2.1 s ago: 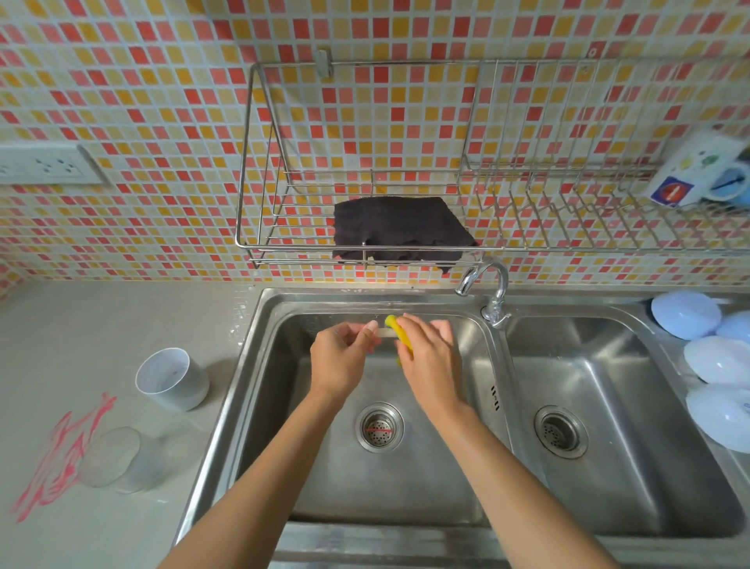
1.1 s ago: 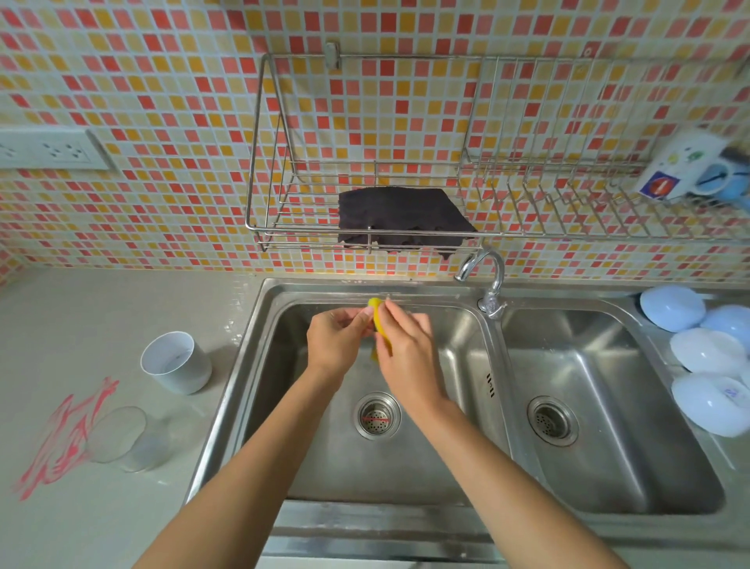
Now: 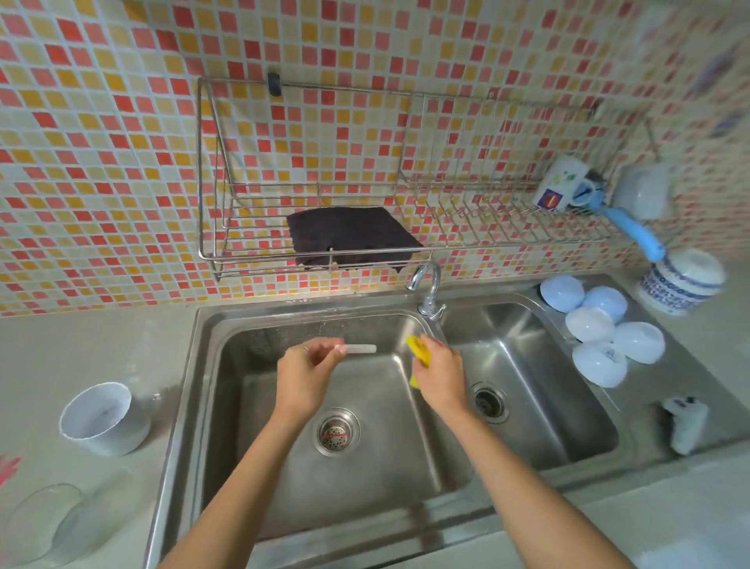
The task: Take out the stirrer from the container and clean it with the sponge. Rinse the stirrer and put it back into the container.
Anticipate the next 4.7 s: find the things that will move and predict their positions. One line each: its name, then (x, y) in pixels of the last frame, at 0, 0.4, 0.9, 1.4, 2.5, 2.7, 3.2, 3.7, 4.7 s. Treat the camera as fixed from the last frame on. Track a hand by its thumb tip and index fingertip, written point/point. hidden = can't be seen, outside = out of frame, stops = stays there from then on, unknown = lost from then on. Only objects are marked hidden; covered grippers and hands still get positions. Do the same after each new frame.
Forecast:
thin white stirrer: (356, 348) (405, 310) (409, 307) (401, 305) (327, 365) (329, 365) (313, 374) (294, 385) (83, 417)
yellow sponge: (418, 354) (434, 333) (426, 328) (427, 347) (407, 344) (417, 335) (426, 324) (346, 333) (260, 236)
left hand: (344, 348)/(345, 347) (402, 310)/(402, 310) (415, 301)/(411, 303) (410, 301)/(406, 298) (337, 357)/(331, 354) (339, 358)/(333, 354) (333, 368)/(328, 360) (298, 387)/(296, 382) (68, 408)/(73, 403)
right hand: (421, 363)/(418, 345) (439, 325)/(449, 304) (431, 320)/(439, 295) (433, 332)/(433, 314) (403, 326)/(399, 329) (419, 315)/(414, 315) (432, 324)/(426, 319) (351, 327)/(333, 314) (213, 235)/(214, 223)

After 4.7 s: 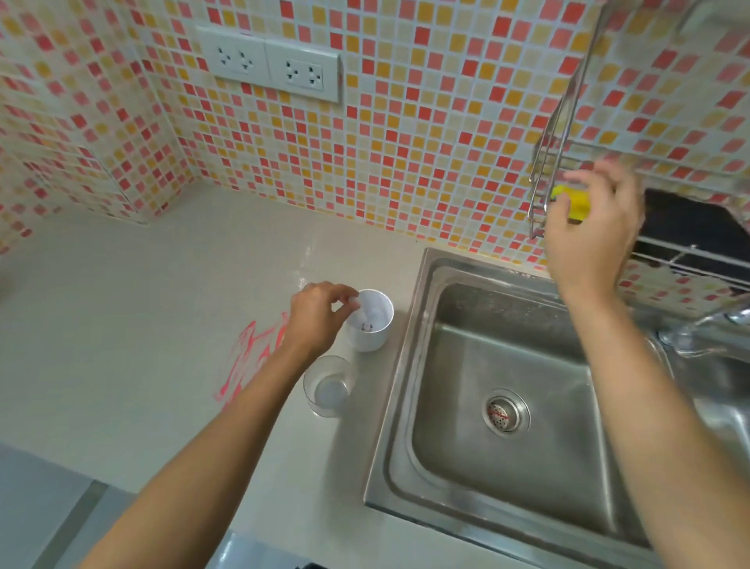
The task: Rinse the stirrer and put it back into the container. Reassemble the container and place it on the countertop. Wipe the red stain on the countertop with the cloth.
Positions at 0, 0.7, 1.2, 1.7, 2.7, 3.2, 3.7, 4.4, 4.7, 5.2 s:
thin white stirrer: (362, 313) (359, 331) (357, 343) hidden hidden hidden hidden hidden hidden hidden
white cup-shaped container top: (369, 320) (375, 318) (387, 353) (342, 358) (342, 355) (343, 353) stops
dark cloth: (694, 235) (694, 235) (694, 235) (694, 235) (694, 235) (694, 235) (658, 227) (632, 202) (622, 182) (390, 409)
left hand: (357, 301)/(356, 298) (370, 302)/(372, 300) (311, 391)/(308, 343) (352, 396)/(332, 349) (359, 385)/(342, 342) (315, 354)/(287, 304) (618, 261)/(604, 189) (619, 263)/(607, 190) (453, 325)/(413, 259) (369, 390)/(341, 329)
right hand: (569, 192)/(566, 178) (348, 346)/(374, 301) (388, 387)/(399, 324) (358, 385)/(342, 326) (334, 390)/(343, 324) (411, 320)/(440, 259) (637, 217)/(684, 180) (691, 201)/(677, 197) (715, 203)/(697, 185) (364, 425)/(372, 414)

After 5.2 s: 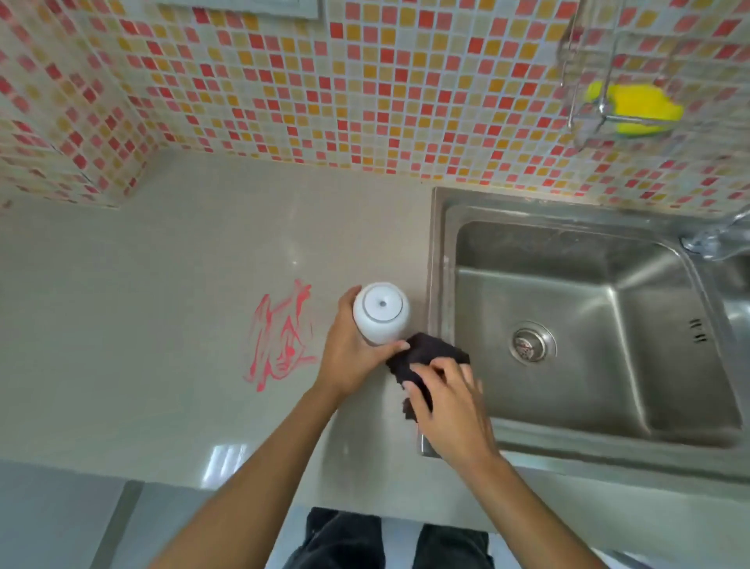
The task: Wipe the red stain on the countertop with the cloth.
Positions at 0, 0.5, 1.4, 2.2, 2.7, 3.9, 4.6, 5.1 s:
white cup-shaped container top: (381, 312) (266, 264) (113, 256) (121, 242) (111, 231) (135, 211) (195, 206) (206, 208)
clear container base: hidden (295, 291) (152, 282) (163, 269) (153, 260) (182, 244) (234, 237) (243, 239)
dark cloth: (427, 364) (422, 404) (318, 286) (334, 253) (328, 222) (271, 350) (387, 362) (329, 371)
left hand: (410, 349)/(367, 290) (307, 297)/(259, 249) (169, 280)/(105, 243) (173, 268)/(121, 234) (160, 257)/(107, 222) (185, 242)/(122, 205) (236, 238)/(186, 197) (249, 243)/(198, 199)
right hand: (411, 385)/(414, 372) (361, 419)/(365, 377) (256, 289)/(253, 266) (273, 248)/(282, 226) (268, 222)/(277, 204) (208, 357)/(207, 328) (320, 355)/(327, 324) (272, 374)/(278, 340)

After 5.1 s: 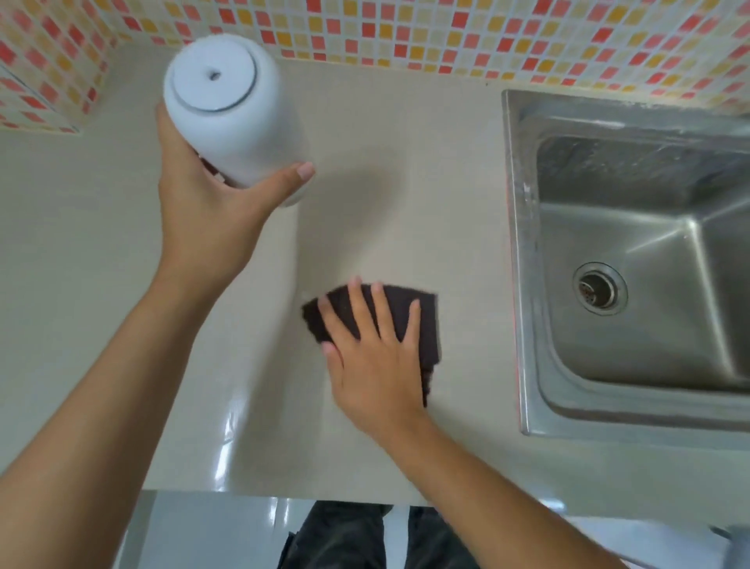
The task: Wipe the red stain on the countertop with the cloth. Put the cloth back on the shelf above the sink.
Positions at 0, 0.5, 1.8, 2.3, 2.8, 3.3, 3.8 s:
white cup-shaped container top: (227, 101) (259, 142) (350, 218) stops
clear container base: (281, 158) (304, 189) (354, 238) stops
dark cloth: (377, 328) (420, 163) (567, 248) outside outside outside outside
left hand: (305, 160)/(209, 88) (328, 199)/(245, 135) (495, 285)/(485, 279) outside outside outside outside
right hand: (332, 344)/(332, 301) (379, 169)/(383, 143) (562, 260)/(636, 190) outside outside outside outside

